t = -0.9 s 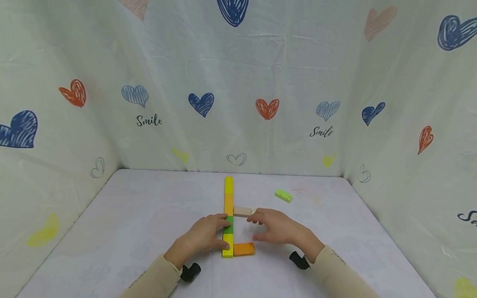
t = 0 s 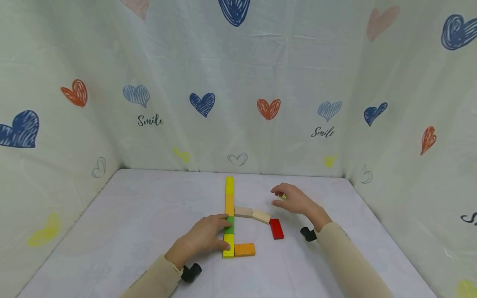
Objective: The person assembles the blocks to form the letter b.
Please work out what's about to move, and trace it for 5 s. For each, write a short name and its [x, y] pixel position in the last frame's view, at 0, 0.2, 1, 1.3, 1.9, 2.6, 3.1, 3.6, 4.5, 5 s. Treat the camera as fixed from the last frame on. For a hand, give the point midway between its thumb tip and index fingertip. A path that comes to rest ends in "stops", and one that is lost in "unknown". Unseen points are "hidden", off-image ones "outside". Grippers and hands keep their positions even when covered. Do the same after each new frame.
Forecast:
light green block: [283, 197] [282, 194] [283, 195] [283, 195] [283, 194] [282, 197] [278, 202] [272, 213] [265, 233] [264, 240]
right hand: [271, 200] [274, 196] [282, 196] [281, 196] [281, 196] [279, 198] [274, 204] [267, 216] [260, 237] [260, 245]

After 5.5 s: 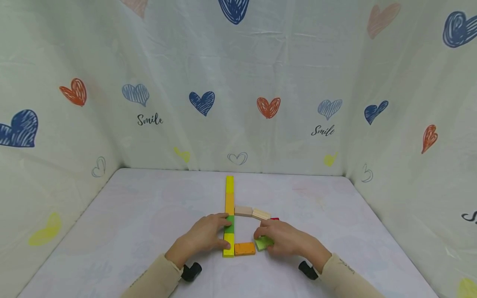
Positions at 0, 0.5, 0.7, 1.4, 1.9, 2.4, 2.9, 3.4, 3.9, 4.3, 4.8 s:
right hand: [260, 248] [259, 250] [259, 250] [259, 251] [259, 251] [266, 232] [276, 229] [274, 231] [274, 231] [272, 229] [272, 225]

